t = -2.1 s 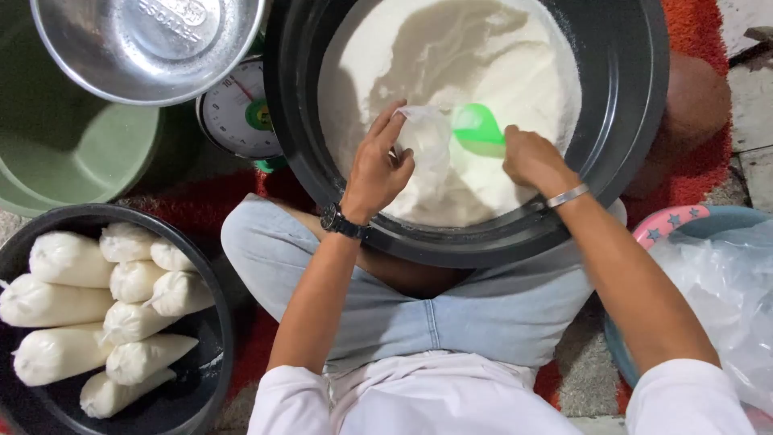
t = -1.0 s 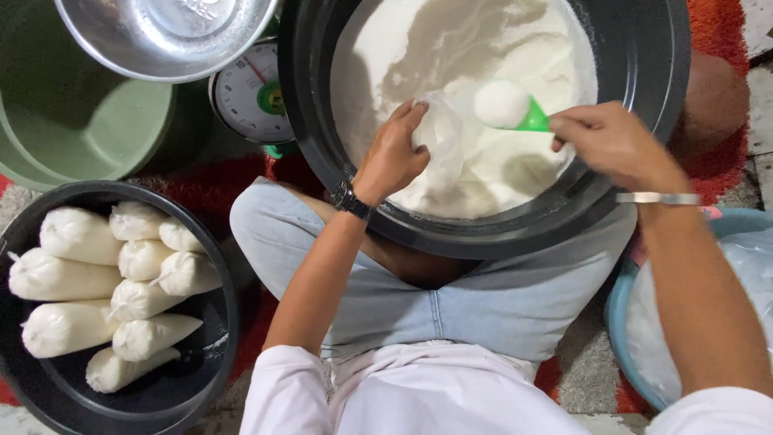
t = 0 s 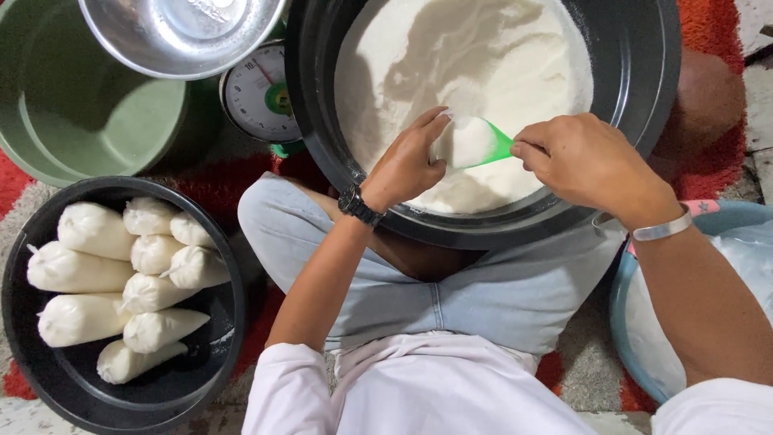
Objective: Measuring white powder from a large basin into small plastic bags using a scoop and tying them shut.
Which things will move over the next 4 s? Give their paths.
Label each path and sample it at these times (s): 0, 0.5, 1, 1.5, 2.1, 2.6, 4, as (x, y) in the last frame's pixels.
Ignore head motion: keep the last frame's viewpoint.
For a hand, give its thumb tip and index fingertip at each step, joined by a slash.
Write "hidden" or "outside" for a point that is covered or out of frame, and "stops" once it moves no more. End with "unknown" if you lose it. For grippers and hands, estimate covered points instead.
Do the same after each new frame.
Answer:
green plastic scoop: (483, 144) (478, 149) (475, 148) (475, 150) (472, 144) (468, 141) (515, 119)
right hand: (523, 150)/(524, 155) (516, 158)/(516, 159) (514, 158)/(517, 160) (512, 160)/(516, 160) (514, 161)/(527, 171) (506, 163)/(505, 155) (530, 129)/(528, 132)

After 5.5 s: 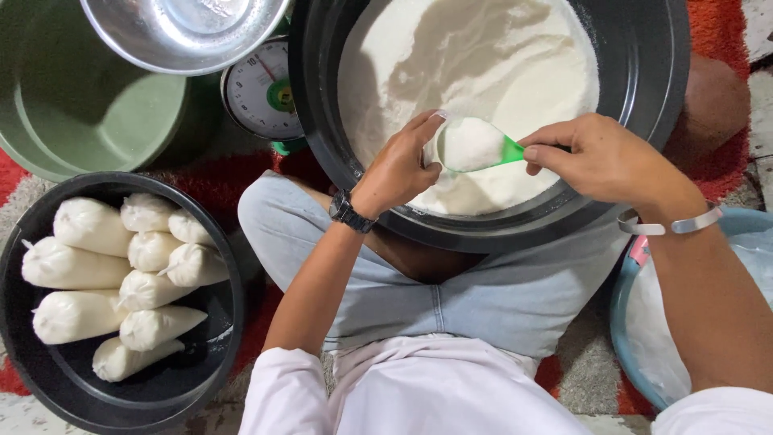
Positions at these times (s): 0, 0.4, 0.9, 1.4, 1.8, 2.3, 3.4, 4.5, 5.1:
green plastic scoop: (484, 146) (478, 146) (478, 147) (479, 147) (478, 148) (477, 149) (472, 149) (463, 135) (458, 106)
left hand: (432, 169)/(447, 120) (429, 170)/(447, 122) (430, 169)/(447, 120) (431, 170)/(450, 121) (431, 171)/(447, 119) (430, 172)/(447, 121) (430, 172)/(447, 122) (429, 156)/(428, 103) (429, 155)/(430, 101)
right hand: (534, 154)/(529, 167) (523, 158)/(523, 166) (524, 156)/(521, 164) (522, 158)/(516, 155) (521, 159)/(517, 157) (516, 159)/(516, 157) (513, 161)/(512, 160) (503, 166)/(502, 145) (446, 152)/(486, 113)

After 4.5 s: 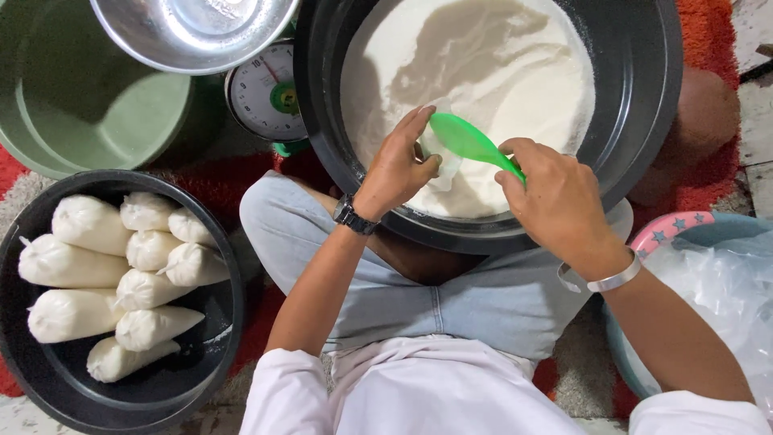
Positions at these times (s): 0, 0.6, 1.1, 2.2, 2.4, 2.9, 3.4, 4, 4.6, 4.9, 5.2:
green plastic scoop: (466, 139) (461, 110) (523, 94) (490, 130) (492, 130) (511, 132) (480, 150) stops
left hand: (432, 159)/(431, 108) (433, 159)/(434, 105) (433, 161)/(438, 109) (435, 167)/(444, 111) (436, 168)/(443, 112) (433, 169)/(445, 117) (431, 173)/(451, 122) stops
right hand: (506, 169)/(505, 149) (449, 156)/(488, 118) (541, 125)/(543, 114) (514, 148)/(511, 139) (518, 149)/(517, 139) (559, 156)/(550, 140) (523, 162)/(519, 153) stops

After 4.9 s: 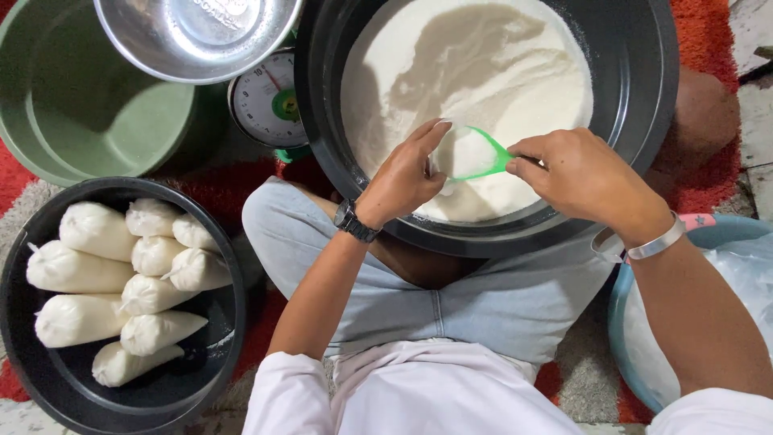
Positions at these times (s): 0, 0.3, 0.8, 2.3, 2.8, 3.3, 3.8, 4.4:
green plastic scoop: (478, 153) (479, 155) (480, 151) (478, 156) (477, 156) (477, 147) (501, 116) (552, 81)
right hand: (518, 168)/(517, 158) (517, 166)/(517, 158) (516, 166)/(514, 154) (516, 172)/(513, 165) (516, 171)/(513, 164) (517, 168)/(522, 173) (531, 155)/(535, 126) (565, 108)/(574, 103)

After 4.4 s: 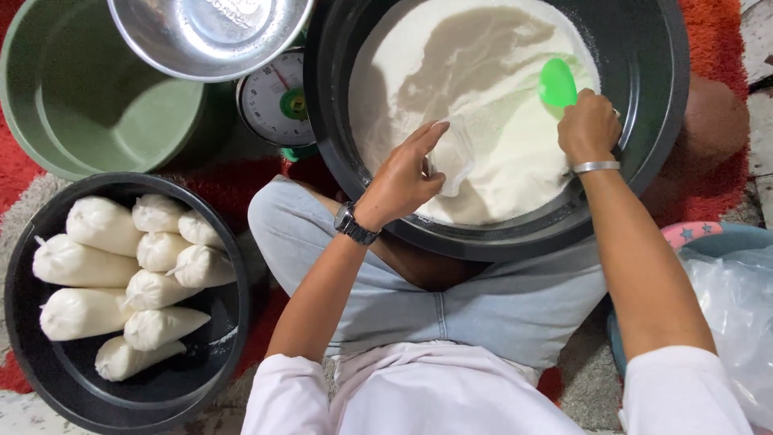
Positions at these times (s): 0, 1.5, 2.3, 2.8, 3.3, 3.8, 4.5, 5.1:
green plastic scoop: (558, 86) (497, 152) (484, 157) stops
right hand: (571, 113)/(579, 108) (541, 170)/(536, 166) (520, 172)/(520, 167) (516, 170)/(517, 165) (516, 170)/(515, 167) (517, 170)/(518, 166) (516, 174)/(524, 177) (514, 173)/(531, 179)

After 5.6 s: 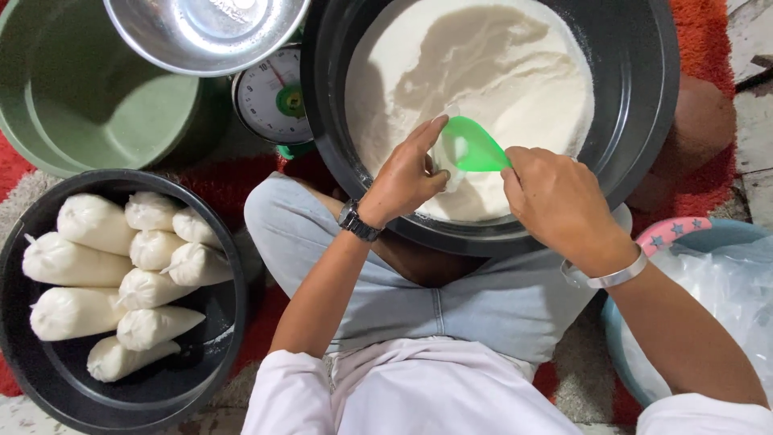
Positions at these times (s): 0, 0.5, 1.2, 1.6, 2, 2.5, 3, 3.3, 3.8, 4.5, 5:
green plastic scoop: (475, 146) (477, 143) (585, 81) (544, 40) (450, 70) (480, 96) (499, 138) (484, 154) stops
right hand: (508, 158)/(519, 177) (500, 186)/(508, 160) (594, 111)/(601, 106) (555, 73)/(559, 63) (464, 86)/(461, 94) (511, 113)/(506, 110) (547, 158)/(535, 153) (535, 168)/(521, 170) (523, 168)/(514, 167) (523, 166)/(515, 154) (519, 165)/(513, 157)

